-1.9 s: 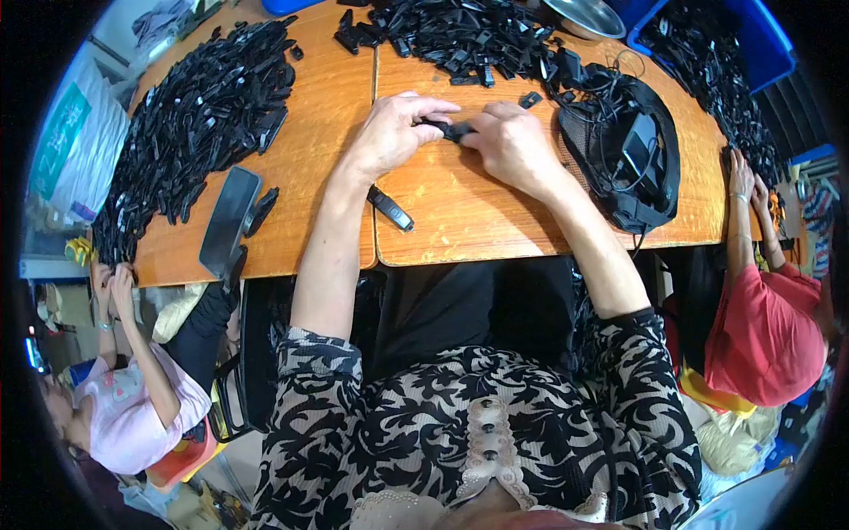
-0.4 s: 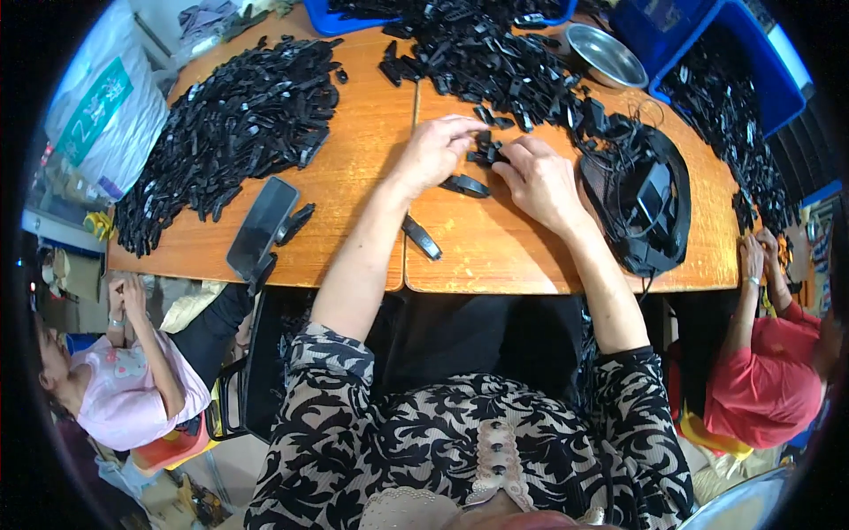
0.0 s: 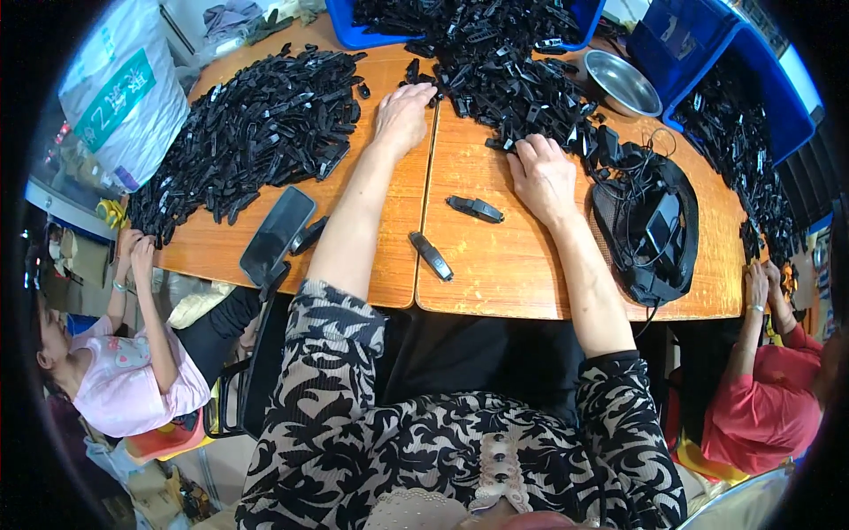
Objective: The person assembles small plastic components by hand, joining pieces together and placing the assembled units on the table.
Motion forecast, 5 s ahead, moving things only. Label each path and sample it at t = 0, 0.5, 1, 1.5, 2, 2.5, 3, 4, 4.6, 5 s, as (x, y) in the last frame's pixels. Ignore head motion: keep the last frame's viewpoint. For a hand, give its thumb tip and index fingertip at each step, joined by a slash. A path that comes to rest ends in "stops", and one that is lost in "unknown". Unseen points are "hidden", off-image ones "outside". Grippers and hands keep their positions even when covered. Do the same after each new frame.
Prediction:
black plastic clip: hidden (488, 181) (481, 178) (486, 180) (490, 209) stops
black plastic clip: hidden (426, 125) (426, 125) (426, 125) (431, 134) (455, 150) (472, 160) (490, 197) stops
black plastic clip: hidden (435, 84) (435, 84) (435, 84) (435, 84) (435, 84) (435, 84) (435, 84) (466, 135) (472, 157)
left hand: (414, 108)/(433, 88) (456, 167)/(472, 143) (479, 186)/(493, 165) (479, 187)/(490, 158) (429, 131)/(427, 114) (438, 144)/(453, 136) (462, 165)/(469, 139) (435, 126)/(447, 104) (458, 135)/(462, 122) (461, 164)/(467, 148)
right hand: (512, 157)/(520, 149) (497, 171)/(503, 163) (507, 177)/(511, 172) (496, 194)/(497, 183) (497, 163)/(500, 153) (513, 164)/(508, 157) (506, 172)/(509, 160) (498, 159)/(504, 156) (506, 159)/(512, 153) (525, 163)/(523, 158)

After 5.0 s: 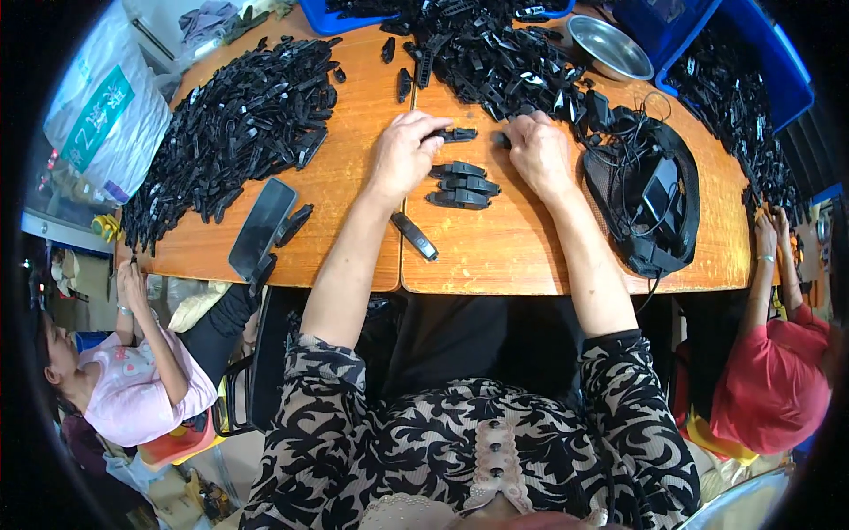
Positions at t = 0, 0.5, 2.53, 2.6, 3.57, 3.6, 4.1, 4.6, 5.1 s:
black plastic clip: (452, 135) (454, 140) (474, 179) stops
black plastic clip: (403, 85) (403, 85) (452, 113) (466, 127) (465, 143) (465, 143) (471, 146) (475, 173) (475, 173)
black plastic clip: (423, 69) (423, 69) (423, 69) (423, 69) (423, 69) (423, 69) (423, 69) (430, 86) (451, 121)
left hand: (442, 143)/(447, 126) (445, 146)/(450, 125) (442, 120)/(444, 108) (458, 131)/(463, 124) (458, 146)/(467, 122) (459, 147)/(468, 123) (466, 151)/(478, 128) (413, 89)/(414, 64) (435, 131)/(442, 120)
right hand: (511, 138)/(508, 133) (505, 146)/(506, 136) (502, 154)/(493, 141) (501, 154)/(495, 142) (498, 155)/(500, 141) (500, 153)/(502, 140) (489, 154)/(493, 147) (515, 128)/(514, 112) (514, 146)/(504, 127)

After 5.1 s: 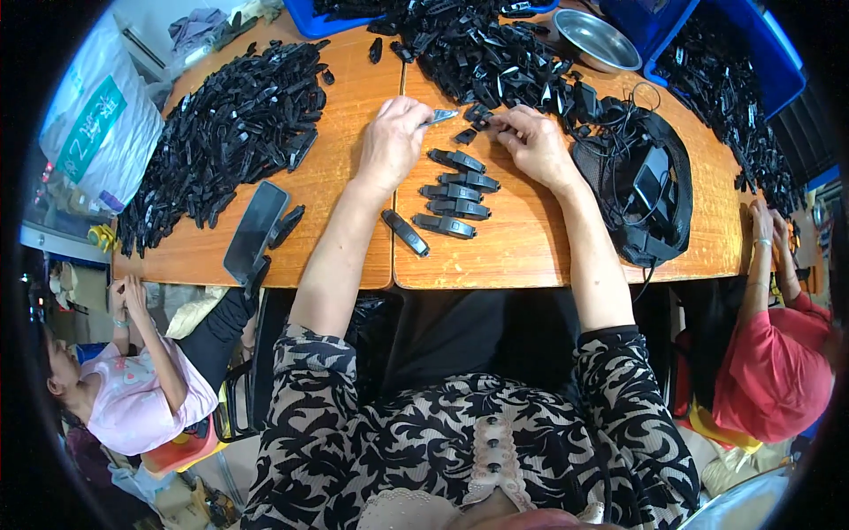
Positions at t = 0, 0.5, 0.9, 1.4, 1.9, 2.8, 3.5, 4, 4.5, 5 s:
black plastic clip: (436, 117) (445, 137) (434, 139) (464, 137) (470, 149) (472, 146) (473, 147) (476, 152) (468, 164) hidden
left hand: (422, 128)/(429, 117) (431, 127)/(444, 115) (423, 136)/(442, 118) (459, 143)/(465, 129) (458, 155)/(465, 139) (461, 153)/(469, 130) (463, 156)/(471, 134) (463, 157)/(473, 133) (454, 162)/(464, 135) (337, 258)/(335, 235)
right hand: (501, 139)/(491, 121) (517, 124)/(504, 113) (508, 146)/(494, 137) (514, 161)/(509, 145) (514, 157)/(515, 146) (495, 145)/(489, 131) (494, 153)/(488, 138) (503, 160)/(500, 145) (501, 153)/(505, 138) (343, 275)/(335, 235)

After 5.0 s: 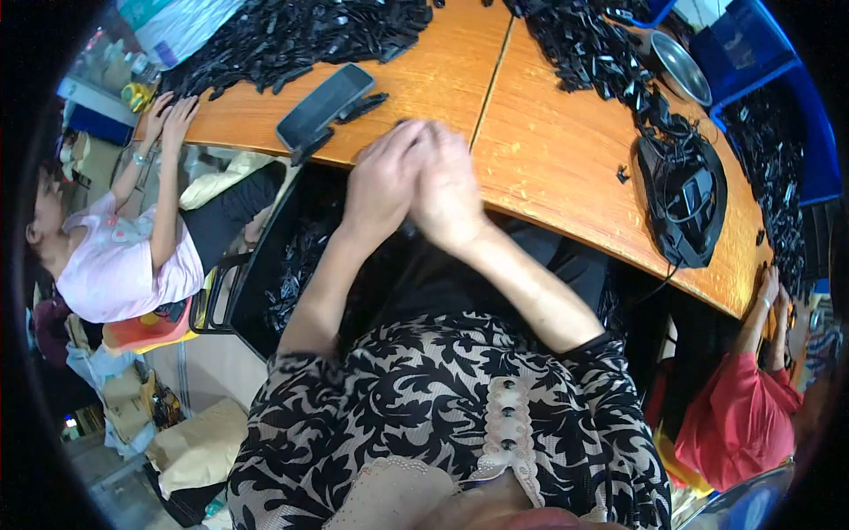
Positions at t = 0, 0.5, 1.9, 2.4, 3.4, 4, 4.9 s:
black plastic clip: hidden hidden (569, 107) (540, 133) (527, 117) (515, 105) (523, 167)
black plastic clip: hidden hidden hidden (540, 76) (540, 76) (540, 76) (540, 107)
small black plastic cap: hidden hidden hidden (572, 162) (554, 126) hidden hidden
small black plastic cap: hidden hidden hidden (529, 140) (529, 140) (529, 140) (598, 149)
left hand: (418, 147)/(420, 127) (458, 64)/(461, 43) (555, 102)/(564, 96) (525, 137)/(533, 122) (514, 119)/(522, 99) (501, 113)/(509, 92) (517, 110)/(522, 93)
right hand: (411, 169)/(418, 130) (565, 99)/(574, 84) (555, 152)/(564, 154) (580, 158)/(588, 160) (556, 132)/(559, 125) (521, 131)/(530, 119) (587, 166)/(593, 154)

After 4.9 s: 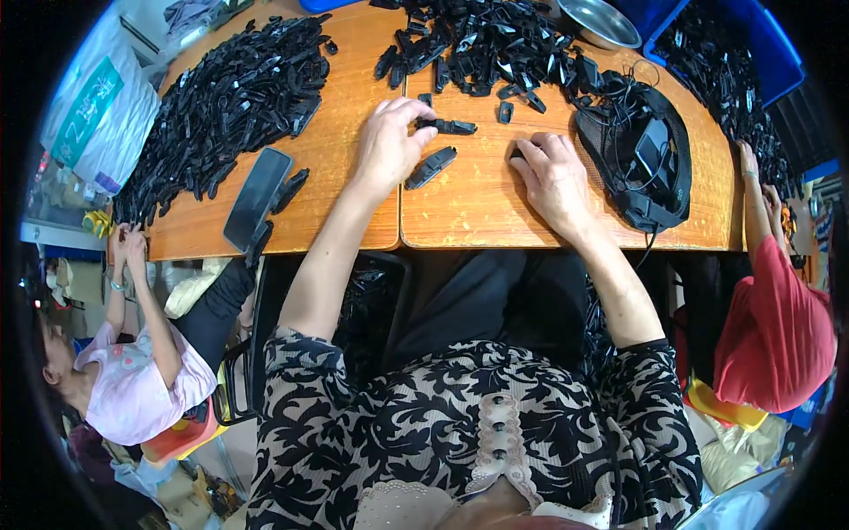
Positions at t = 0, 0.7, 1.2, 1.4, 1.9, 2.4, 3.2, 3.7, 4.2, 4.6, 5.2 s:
black plastic clip: (447, 127) (455, 149) (444, 158) (502, 198) stops
black plastic clip: (397, 74) (397, 74) (397, 74) (397, 74) (403, 115) (453, 131) (458, 136) (451, 138) (463, 151) stops
black plastic clip: (385, 62) (385, 62) (385, 62) (385, 62) (383, 96) (383, 109) (383, 109) (383, 109) (383, 109) (372, 98) (447, 117)
small black plastic cap: (516, 154) (478, 149) hidden hidden hidden hidden hidden hidden hidden hidden hidden
small black plastic cap: (424, 101) (424, 101) (424, 101) (439, 111) (474, 138) (496, 125) (494, 143) hidden hidden hidden hidden
small black plastic cap: hidden hidden hidden hidden hidden hidden hidden hidden (488, 109) (468, 107) (502, 119)
left hand: (431, 134)/(430, 115) (444, 156)/(452, 130) (432, 164)/(444, 141) (385, 68)/(378, 51) (394, 119)/(397, 102) (444, 137)/(454, 115) (445, 139)/(455, 116) (447, 146)/(459, 122) (397, 122)/(399, 111) (362, 103)/(367, 90) (436, 122)/(438, 100)
right hand: (520, 164)/(522, 150) (487, 157)/(484, 142) (454, 123)/(448, 115) (424, 117)/(414, 102) (484, 142)/(479, 133) (503, 125)/(497, 115) (500, 149)/(499, 133) (466, 147)/(466, 133) (503, 121)/(505, 112) (480, 120)/(470, 108) (514, 120)/(513, 117)

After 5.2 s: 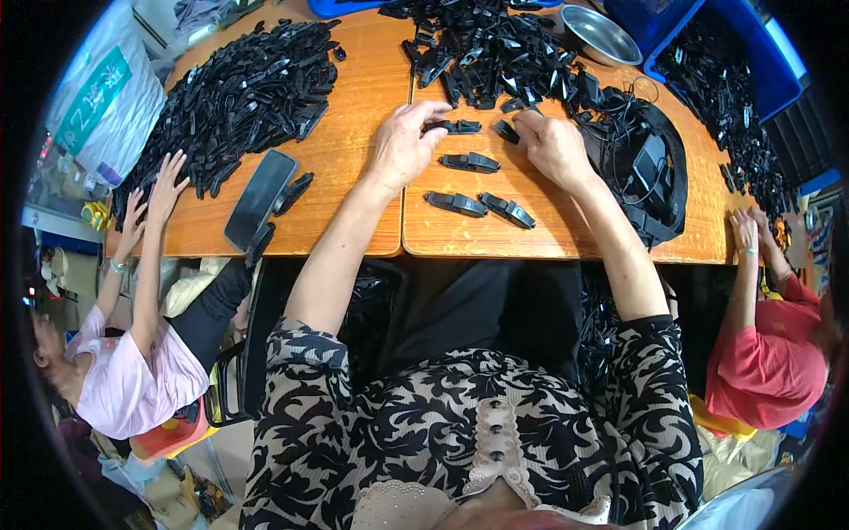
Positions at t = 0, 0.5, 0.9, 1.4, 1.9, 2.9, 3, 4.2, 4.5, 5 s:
black plastic clip: (455, 204) (455, 204) (455, 204) (433, 185) hidden hidden hidden hidden hidden hidden
black plastic clip: hidden hidden hidden hidden hidden (438, 143) (441, 149) (463, 176) (450, 177) (455, 184)
small black plastic cap: (507, 131) (480, 130) hidden hidden hidden hidden hidden hidden hidden hidden
small black plastic cap: hidden hidden hidden hidden (494, 125) (487, 133) (487, 134) (486, 176) hidden hidden
left hand: (442, 132)/(445, 110) (449, 138)/(452, 116) (451, 142)/(456, 120) (506, 177)/(496, 145) (350, 200)/(340, 172) (428, 156)/(432, 138) (430, 160)/(432, 145) (446, 181)/(460, 156) (446, 186)/(460, 155) (454, 103)/(451, 83)
right hand: (519, 134)/(518, 130) (485, 135)/(483, 120) (475, 134)/(480, 128) (534, 111)/(538, 104) (496, 133)/(505, 126) (487, 142)/(496, 136) (487, 143)/(496, 136) (491, 188)/(492, 172) (467, 185)/(468, 171) (511, 130)/(503, 116)

